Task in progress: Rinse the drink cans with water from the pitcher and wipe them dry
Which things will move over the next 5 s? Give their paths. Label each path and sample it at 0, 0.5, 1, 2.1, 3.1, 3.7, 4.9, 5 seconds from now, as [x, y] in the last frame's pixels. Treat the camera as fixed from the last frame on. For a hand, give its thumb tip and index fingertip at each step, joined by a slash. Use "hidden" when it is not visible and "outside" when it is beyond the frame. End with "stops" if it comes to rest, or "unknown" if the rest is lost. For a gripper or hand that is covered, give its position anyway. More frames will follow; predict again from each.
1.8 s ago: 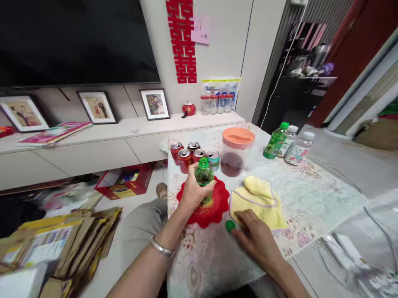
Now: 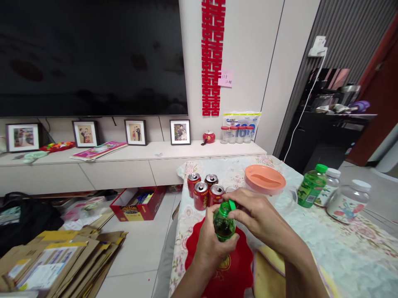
green bottle cap: [231, 205] [226, 209] [230, 210] [225, 211] hidden hidden [225, 207] [225, 207]
right hand: [231, 209]/[220, 202] [228, 208]/[216, 209] [233, 211]/[225, 217] [227, 212]/[216, 213] [227, 214]/[215, 211] [224, 211]/[218, 214] [226, 210]/[223, 210] [226, 210]/[224, 211]

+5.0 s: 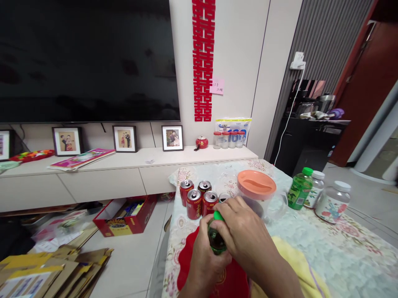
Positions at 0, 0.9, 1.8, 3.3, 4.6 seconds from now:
right hand: [219, 219]/[217, 220] [223, 217]/[210, 214] [221, 217]/[212, 222] [219, 221]/[212, 200] [221, 219]/[210, 199]

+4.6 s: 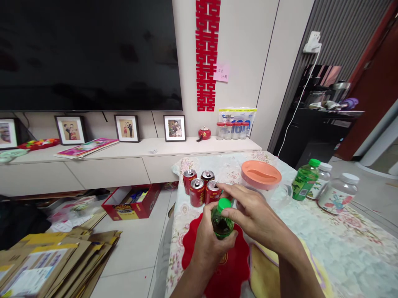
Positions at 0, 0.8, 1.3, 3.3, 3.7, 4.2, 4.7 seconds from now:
green plastic drink bottle: [222, 223] [221, 223] [221, 226] [221, 227] [219, 227] [219, 226] [215, 234]
green bottle cap: [225, 204] [223, 204] [223, 201] [225, 203] [223, 202] [222, 203] [218, 209]
yellow cloth: [267, 269] [267, 269] [267, 269] hidden [232, 265] [232, 259] [228, 267]
left hand: [232, 230]/[220, 207] [231, 230]/[219, 207] [233, 230]/[218, 206] [229, 240]/[219, 205] [229, 242]/[218, 207] [229, 244]/[215, 207] [217, 252]/[204, 214]
right hand: [225, 207]/[214, 187] [225, 206]/[212, 190] [275, 248]/[267, 227] unknown

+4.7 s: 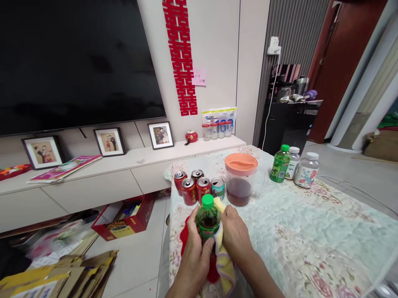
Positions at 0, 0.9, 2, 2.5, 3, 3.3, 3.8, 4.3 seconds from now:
green plastic drink bottle: [208, 223] [203, 226] [202, 228] [203, 228] [201, 230] stops
green bottle cap: [208, 200] [204, 205] [201, 204] [202, 203] [199, 207] [200, 207] [197, 202] [198, 206]
yellow cloth: [223, 248] [217, 237] [222, 240] [220, 242] [221, 245] [220, 240] [219, 239] [218, 245]
left hand: [210, 237]/[197, 207] [211, 236]/[196, 211] [206, 237]/[194, 211] [206, 237]/[196, 213] [200, 240]/[193, 221] [200, 238]/[192, 220] [203, 235]/[192, 215] [200, 239]/[192, 219]
right hand: [219, 219]/[216, 221] [218, 211]/[210, 203] [217, 216]/[212, 205] [210, 223]/[204, 219] [214, 225]/[207, 226] [218, 215]/[211, 204] [210, 226]/[204, 226] [215, 224]/[206, 224]

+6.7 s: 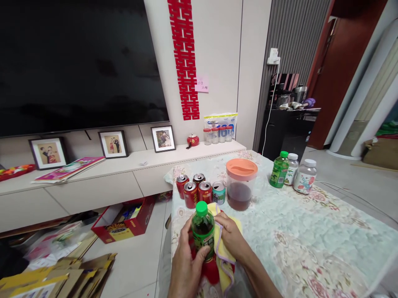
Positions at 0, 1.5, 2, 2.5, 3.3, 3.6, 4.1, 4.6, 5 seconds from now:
green plastic drink bottle: [203, 232] [203, 237] [204, 241] [201, 234] [202, 235] [202, 230] [201, 234] [207, 239] [204, 234]
green bottle cap: [201, 208] [201, 215] [203, 218] [198, 211] [201, 215] [201, 210] [197, 210] [207, 217] [203, 212]
yellow cloth: [223, 247] [220, 246] [225, 244] [219, 249] [224, 246] [218, 246] [216, 251] [226, 246] [220, 249]
left hand: [203, 243]/[192, 218] [203, 250]/[199, 227] [206, 250]/[196, 227] [198, 248]/[190, 225] [206, 250]/[195, 226] [208, 247]/[198, 224] [201, 246]/[193, 227] [211, 252]/[202, 226] [209, 247]/[199, 224]
right hand: [215, 224]/[209, 231] [217, 234]/[210, 234] [224, 231]/[216, 221] [218, 238]/[209, 238] [225, 231]/[218, 221] [220, 233]/[213, 221] [219, 243]/[210, 243] [228, 233]/[224, 221] [221, 231]/[213, 219]

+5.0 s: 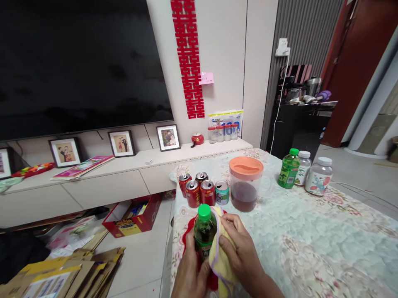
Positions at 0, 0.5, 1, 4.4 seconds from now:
green plastic drink bottle: [205, 235] [206, 238] [208, 241] [251, 264]
green bottle cap: [204, 212] [201, 212] [198, 213] [275, 230]
yellow cloth: [220, 252] [222, 252] [234, 251] [263, 237]
right hand: [223, 234]/[213, 220] [223, 242]/[213, 245] [219, 236]/[212, 220] [272, 243]/[255, 216]

